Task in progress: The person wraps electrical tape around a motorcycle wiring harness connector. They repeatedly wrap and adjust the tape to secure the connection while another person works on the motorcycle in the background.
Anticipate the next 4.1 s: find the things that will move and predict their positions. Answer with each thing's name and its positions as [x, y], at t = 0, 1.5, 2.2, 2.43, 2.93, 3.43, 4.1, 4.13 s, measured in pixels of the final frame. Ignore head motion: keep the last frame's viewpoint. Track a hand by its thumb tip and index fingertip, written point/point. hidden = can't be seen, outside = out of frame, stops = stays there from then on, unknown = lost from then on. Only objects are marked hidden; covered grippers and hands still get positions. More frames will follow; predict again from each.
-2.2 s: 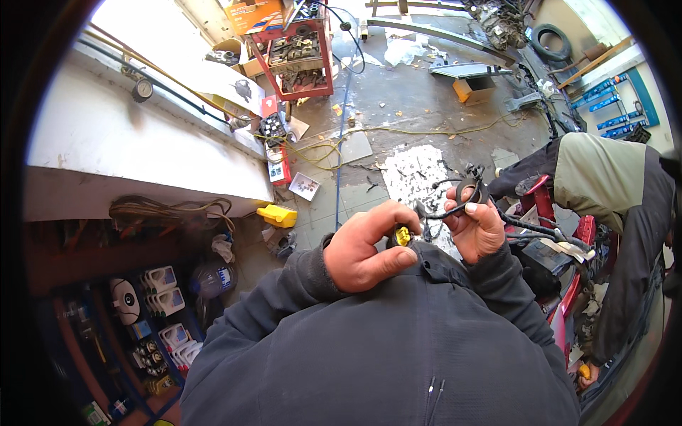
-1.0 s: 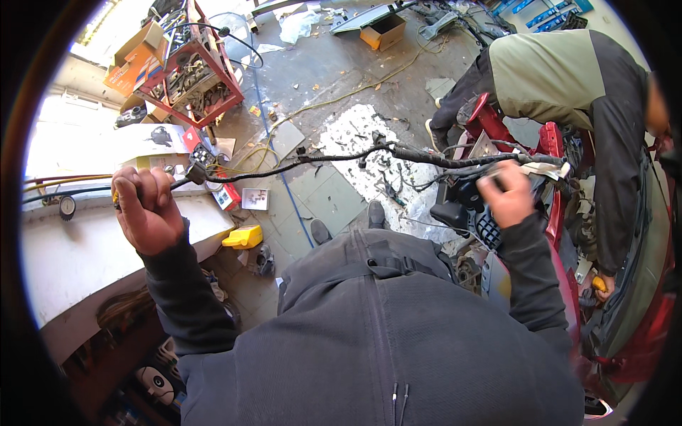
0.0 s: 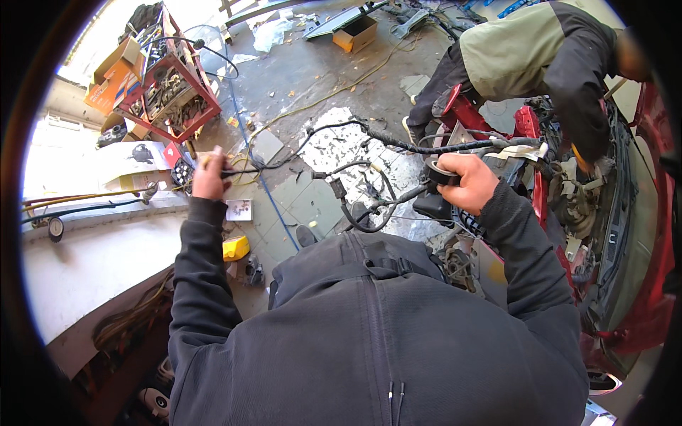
black wiring harness: [357, 124] [462, 164] [449, 167] [432, 179] [425, 188] [431, 187] [439, 183] [439, 183]
roll of black electrical tape: [442, 173] [516, 144] [525, 127] [489, 144] [439, 173] [441, 175] [447, 169] [448, 169]
left hand: [218, 148]/[223, 159] [430, 170]/[433, 120] [401, 186]/[403, 175] [402, 193]/[402, 186] [412, 188]/[413, 201] [426, 192]/[419, 190] [433, 183]/[427, 185] [434, 183]/[425, 185]
right hand: [444, 188]/[441, 180] [501, 149]/[509, 147] [514, 131]/[516, 129] [481, 154]/[489, 147] [438, 191]/[437, 179] [440, 189]/[440, 181] [442, 179]/[444, 176] [442, 179]/[444, 175]

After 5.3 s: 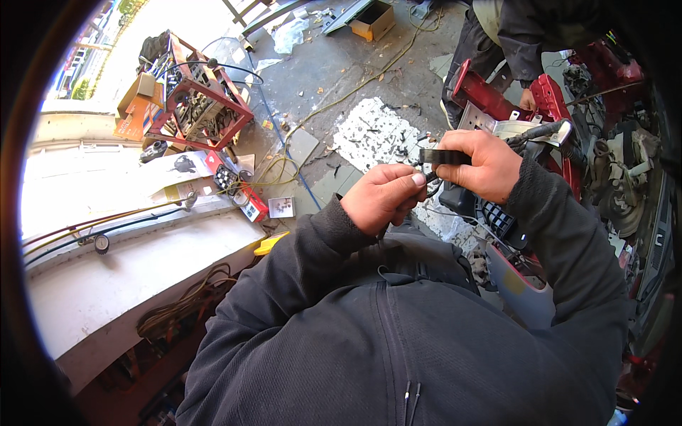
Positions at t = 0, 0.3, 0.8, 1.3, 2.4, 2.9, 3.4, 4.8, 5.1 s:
black wiring harness: [432, 177] [432, 187] [408, 140] [369, 147] [369, 209] [386, 205] [306, 199] [341, 180] [343, 179]
roll of black electrical tape: [443, 157] [442, 168] [460, 118] [468, 108] [296, 220] [306, 207] [321, 216] [332, 220] [344, 216]
left hand: [419, 180]/[422, 198] [425, 191]/[419, 200] [372, 183]/[386, 184] [311, 221]/[324, 230] [295, 221]/[310, 229] [306, 216]/[312, 213] [294, 201]/[301, 197] [306, 230]/[302, 227] [298, 224]/[293, 206]
right hand: [438, 171]/[441, 163] [441, 188]/[442, 179] [451, 133]/[447, 133] [456, 114]/[455, 113] [295, 229]/[290, 224] [295, 220]/[300, 213] [307, 237]/[315, 226] [329, 242]/[340, 224] [334, 230]/[345, 223]

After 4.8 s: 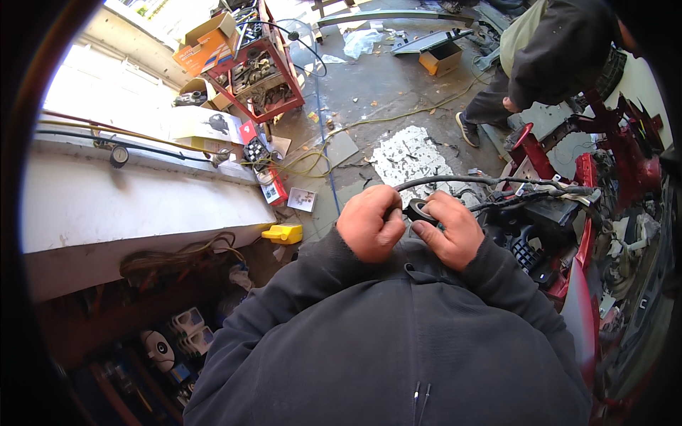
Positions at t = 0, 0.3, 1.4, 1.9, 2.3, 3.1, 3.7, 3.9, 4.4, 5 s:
black wiring harness: [448, 178] [445, 179] [441, 195] [443, 198] [445, 200] [453, 210] [450, 188] [454, 188] [439, 197] [441, 201]
roll of black electrical tape: [422, 211] [430, 212] [396, 220] [398, 224] [404, 214] [400, 199] [406, 207] [409, 210] [397, 219] [406, 190]
left hand: [396, 213]/[395, 208] [388, 205]/[388, 186] [385, 201]/[386, 207] [389, 203]/[386, 212] [391, 210]/[387, 221] [395, 218]/[394, 230] [385, 202]/[394, 193] [385, 202]/[392, 192] [381, 211]/[381, 202] [381, 210]/[378, 228]
right hand: [415, 229]/[425, 217] [420, 221]/[423, 219] [390, 231]/[395, 234] [395, 236]/[399, 234] [397, 225]/[396, 221] [399, 220]/[400, 198] [423, 220]/[428, 209] [403, 231]/[408, 217] [390, 213]/[390, 228] [394, 210]/[397, 195]

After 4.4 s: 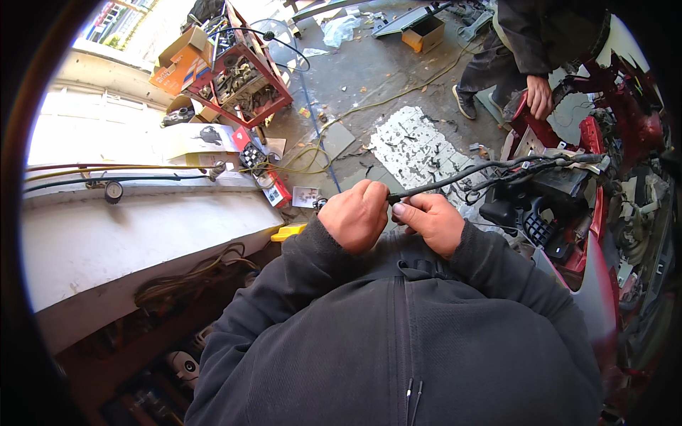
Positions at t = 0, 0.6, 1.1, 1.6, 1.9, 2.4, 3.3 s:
black wiring harness: [442, 183] [444, 190] [517, 184] [570, 180] [555, 199] [479, 176] [447, 124]
roll of black electrical tape: [401, 212] [406, 181] [445, 161] [514, 145] [491, 170] [400, 172] [404, 123]
left hand: [383, 206]/[382, 197] [383, 207]/[382, 227] [428, 186]/[437, 185] [500, 146]/[518, 159] [489, 151]/[503, 158] [412, 152]/[419, 152] [409, 100]/[395, 105]
right hand: [393, 207]/[396, 222] [396, 204]/[397, 188] [441, 182]/[461, 165] [514, 173]/[531, 152] [495, 190]/[505, 198] [390, 156]/[392, 168] [406, 122]/[403, 120]

